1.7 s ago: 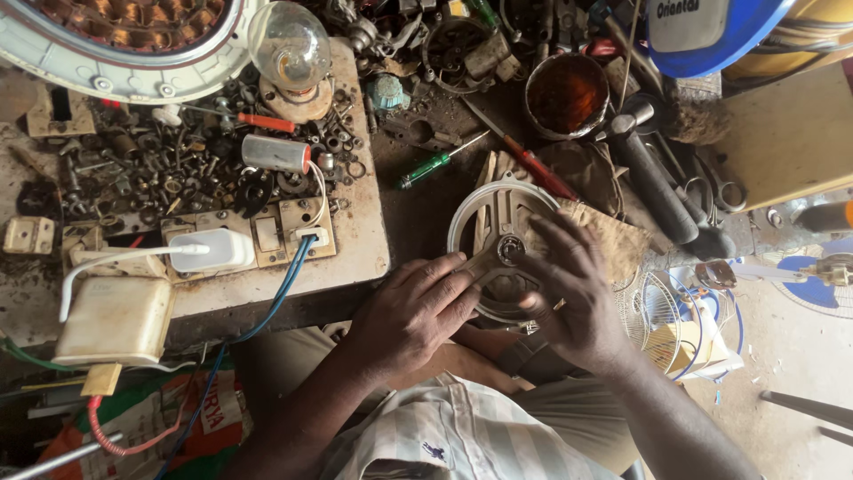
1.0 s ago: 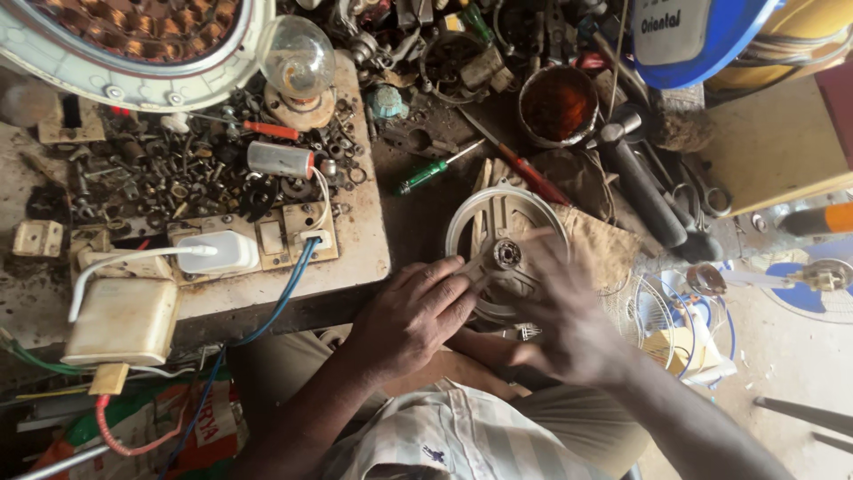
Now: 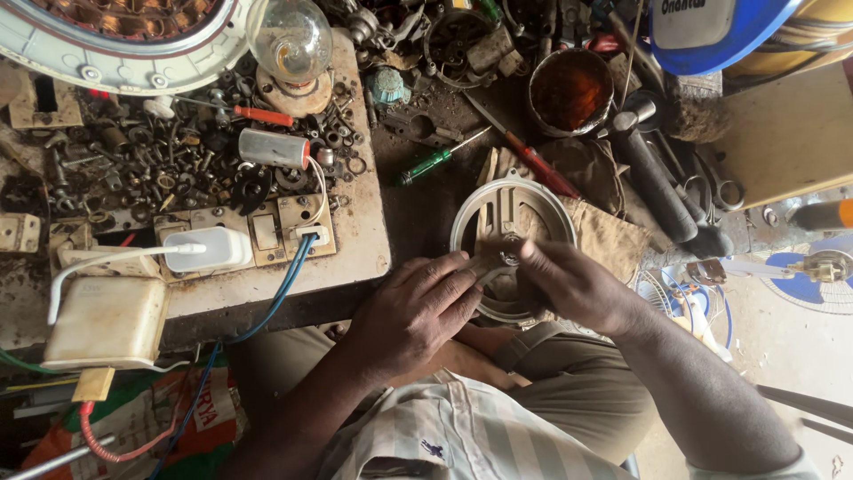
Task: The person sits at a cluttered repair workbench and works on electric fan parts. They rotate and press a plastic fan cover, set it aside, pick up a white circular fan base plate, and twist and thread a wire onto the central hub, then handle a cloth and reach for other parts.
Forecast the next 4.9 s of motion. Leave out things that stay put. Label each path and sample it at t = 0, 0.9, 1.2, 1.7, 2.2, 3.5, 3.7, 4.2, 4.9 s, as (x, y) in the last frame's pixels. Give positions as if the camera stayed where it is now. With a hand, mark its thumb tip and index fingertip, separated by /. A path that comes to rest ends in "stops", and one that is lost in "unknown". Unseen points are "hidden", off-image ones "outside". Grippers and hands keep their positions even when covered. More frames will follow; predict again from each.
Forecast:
right hand: (526, 248)/(491, 250) (506, 328)/(512, 247) (511, 306)/(516, 236) (533, 297)/(523, 242) (490, 325)/(506, 245) (517, 327)/(510, 251) (538, 313)/(525, 241) (532, 343)/(554, 237) (501, 335)/(544, 236)

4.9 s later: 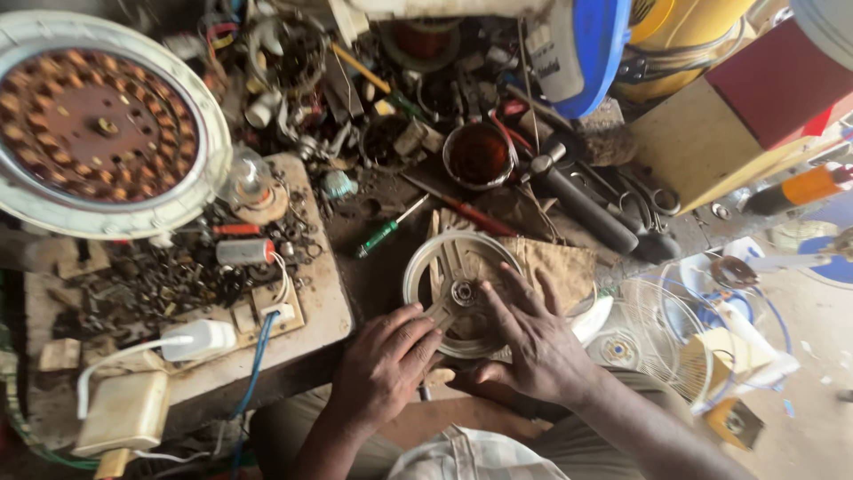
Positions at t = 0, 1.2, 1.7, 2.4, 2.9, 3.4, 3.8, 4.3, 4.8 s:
grey three-spoked round fan motor cover: (462, 291) (430, 287) (441, 285) (436, 281) (441, 280) (582, 195) (586, 150) (557, 242) (456, 286)
left hand: (433, 353)/(435, 330) (446, 357)/(402, 290) (447, 355)/(408, 290) (438, 372)/(431, 330) (431, 349)/(441, 329) (591, 258)/(598, 251) (600, 201)/(600, 197) (552, 316)/(562, 298) (446, 365)/(451, 343)
right hand: (479, 374)/(494, 275) (595, 395)/(624, 343) (572, 363)/(593, 314) (541, 365)/(573, 321) (531, 375)/(565, 330) (555, 378)/(596, 341) (552, 383)/(598, 344) (560, 374)/(605, 341) (548, 373)/(591, 334)

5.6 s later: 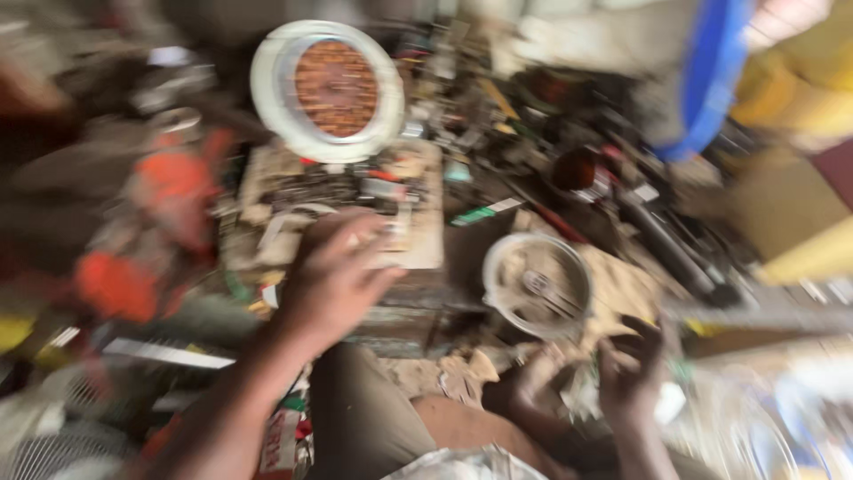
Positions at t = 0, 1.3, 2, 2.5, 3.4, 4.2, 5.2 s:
grey three-spoked round fan motor cover: (537, 284) (708, 211) stops
white round fan plate with copper stator: (329, 91) (329, 91) (329, 91) (329, 91) (329, 91) (334, 92) (320, 41)
silver-blue metal rotor ring: (333, 88) (333, 85) (335, 82) (341, 67) (508, 118) (520, 150) (520, 150)
left hand: (394, 272)/(388, 240) (361, 157)/(326, 33) (363, 151)/(332, 36) (371, 138)/(330, 2) (500, 188)/(537, 82) (322, 17)/outside outside
right hand: (602, 341)/(657, 309) (742, 247)/(804, 239) (627, 259)/(694, 233) (592, 254)/(648, 226) (602, 256)/(651, 234) (604, 255)/(654, 240) (604, 250)/(650, 229)

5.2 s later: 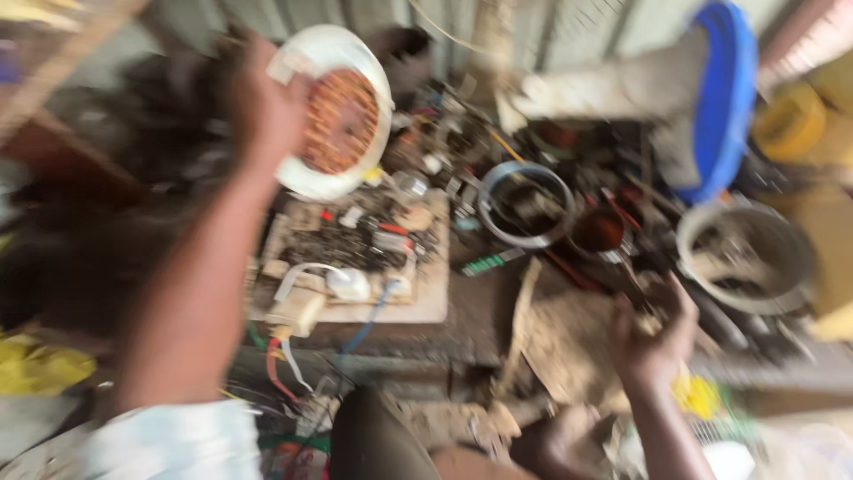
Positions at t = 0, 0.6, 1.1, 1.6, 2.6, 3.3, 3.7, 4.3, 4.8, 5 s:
white round fan plate with copper stator: (331, 115) (496, 261) (531, 290) (565, 346) (564, 369) (565, 363) (566, 362) (560, 362) (558, 360) (567, 368)
left hand: (312, 66)/(282, 52) (491, 211)/(468, 216) (531, 275)/(512, 265) (559, 377)/(521, 294) (554, 411)/(494, 328) (563, 410)/(500, 326) (560, 404)/(509, 316) (562, 424)/(511, 311) (519, 305)/(525, 289) (531, 312)/(540, 302)
right hand: (625, 298)/(674, 277) (626, 296)/(675, 274) (624, 300)/(678, 279) (557, 393)/(625, 334) (548, 397)/(564, 352) (543, 413)/(603, 365) (548, 399)/(599, 352) (560, 410)/(580, 359) (559, 394)/(571, 366) (621, 376)/(595, 341)

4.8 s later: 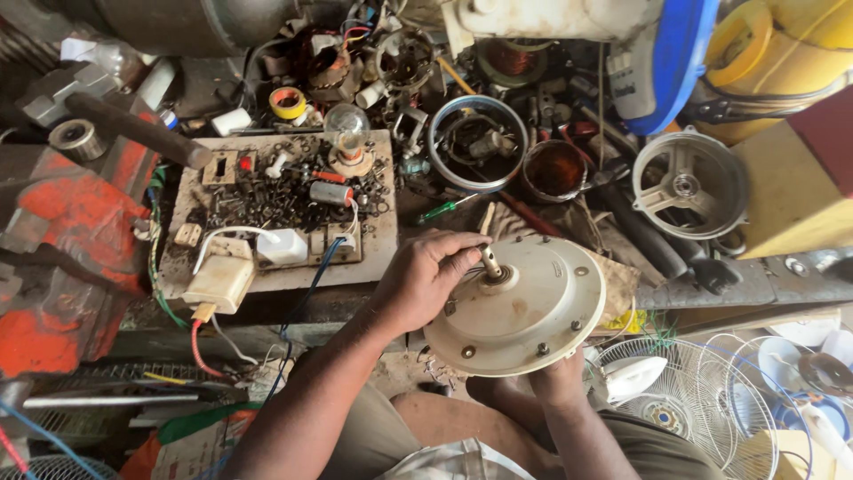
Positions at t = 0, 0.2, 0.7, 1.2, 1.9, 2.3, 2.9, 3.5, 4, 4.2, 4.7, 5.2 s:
white round fan plate with copper stator: (514, 304) (524, 311) (539, 328) (471, 331) (487, 271) stops
left hand: (478, 255)/(483, 237) (490, 262)/(499, 250) (522, 292)/(522, 276) (490, 299)/(483, 282) (498, 265)/(492, 250) (472, 268)/(484, 248) (491, 311)/(494, 289) (494, 298)/(484, 285) (491, 308)/(488, 293) (487, 306)/(480, 297) (486, 300)/(477, 294) (482, 292)/(484, 280)
right hand: (516, 337)/(526, 308) (575, 314)/(548, 282) (561, 307)/(534, 279) (538, 335)/(528, 305) (570, 357)/(600, 318) (530, 326)/(574, 284) (531, 316)/(558, 270) (537, 325)/(580, 273) (505, 312)/(524, 266) (492, 314)/(513, 265) (489, 319)/(517, 273) (488, 318)/(508, 286)

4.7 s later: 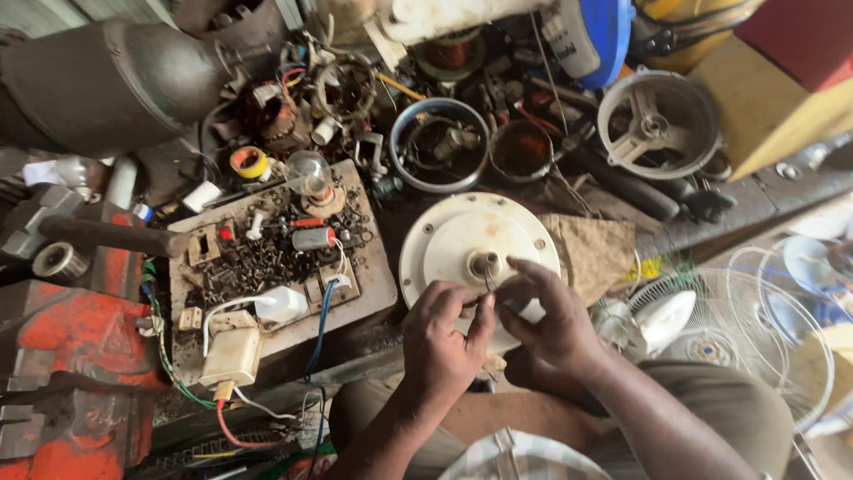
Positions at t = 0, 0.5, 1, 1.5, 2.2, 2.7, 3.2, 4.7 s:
left hand: (489, 299)/(479, 296) (484, 291)/(482, 279) (479, 292)/(469, 288) (484, 288)/(477, 279) (492, 298)/(464, 286) (489, 293)/(464, 268) (489, 288)/(476, 252) (474, 300)/(473, 253)
right hand: (501, 312)/(514, 261) (500, 311)/(510, 275) (498, 312)/(509, 280) (501, 310)/(507, 276) (520, 311)/(505, 265) (511, 307)/(496, 264) (502, 300)/(502, 259) (491, 286)/(507, 228)

